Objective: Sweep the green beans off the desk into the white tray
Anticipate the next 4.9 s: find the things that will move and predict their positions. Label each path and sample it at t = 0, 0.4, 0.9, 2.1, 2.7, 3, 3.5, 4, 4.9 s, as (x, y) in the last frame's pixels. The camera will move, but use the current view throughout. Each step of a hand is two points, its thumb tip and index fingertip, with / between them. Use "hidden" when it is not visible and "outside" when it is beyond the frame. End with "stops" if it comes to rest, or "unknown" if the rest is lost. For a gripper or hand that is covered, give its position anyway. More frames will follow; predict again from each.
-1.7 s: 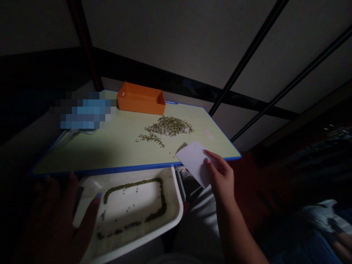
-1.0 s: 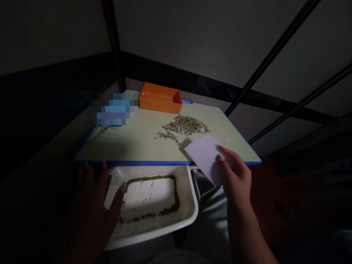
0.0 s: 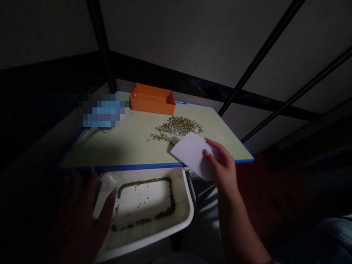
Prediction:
white plastic scraper: (194, 155) (192, 152) (195, 152) (195, 151) (189, 147) (189, 148) (188, 147) (191, 149) (188, 147)
right hand: (205, 151)/(205, 142) (205, 149)/(205, 140) (206, 149)/(207, 141) (205, 148)/(206, 140) (200, 145)/(201, 137) (200, 144)/(200, 137) (199, 144)/(199, 136) (202, 147)/(202, 139) (198, 144)/(199, 137)

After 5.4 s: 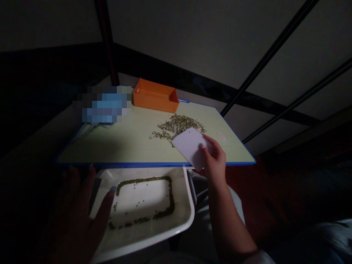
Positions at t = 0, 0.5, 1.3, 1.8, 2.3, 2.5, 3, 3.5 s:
white plastic scraper: (191, 147) (189, 145) (182, 143) (178, 145) (173, 146) (173, 146) (172, 149) (175, 149)
right hand: (201, 145)/(202, 137) (199, 144)/(200, 136) (192, 142)/(192, 132) (188, 143)/(187, 133) (184, 144)/(182, 134) (184, 144)/(182, 134) (183, 146)/(180, 137) (186, 146)/(185, 136)

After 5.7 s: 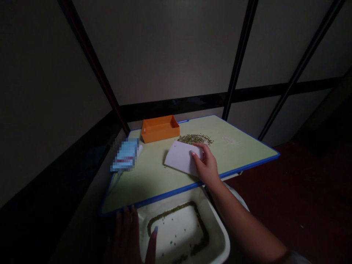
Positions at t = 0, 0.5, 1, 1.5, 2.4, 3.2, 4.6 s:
white plastic scraper: (183, 158) (181, 159) (180, 158) (178, 158) (176, 164) (175, 173) (174, 175)
right hand: (192, 153)/(192, 146) (188, 154)/(187, 146) (186, 155)/(185, 146) (186, 154)/(183, 146) (184, 157)/(179, 150) (182, 161)/(175, 156) (180, 166)/(175, 156)

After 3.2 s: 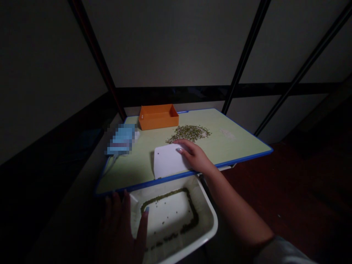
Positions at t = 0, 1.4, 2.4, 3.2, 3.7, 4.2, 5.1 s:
white plastic scraper: (171, 161) (169, 162) (200, 139) (197, 141) (195, 143) (198, 142) (203, 148)
pile of green beans: (190, 133) (189, 134) (180, 134) (179, 135) (179, 135) (180, 135) (185, 135)
right hand: (178, 149)/(172, 144) (176, 154)/(172, 143) (212, 136)/(211, 138) (206, 138)/(207, 138) (205, 138)/(205, 138) (210, 139)/(211, 139) (214, 144)/(215, 144)

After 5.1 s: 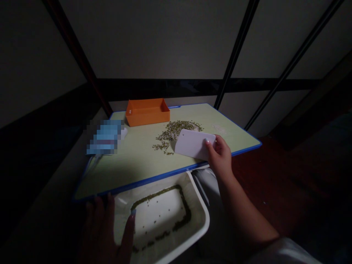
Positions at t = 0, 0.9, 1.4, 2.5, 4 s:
white plastic scraper: (194, 144) (192, 144) (191, 146) (197, 143) (185, 149)
right hand: (206, 140)/(207, 140) (204, 140)/(205, 142) (203, 141)/(204, 143) (208, 141)/(208, 142) (198, 147)/(196, 147)

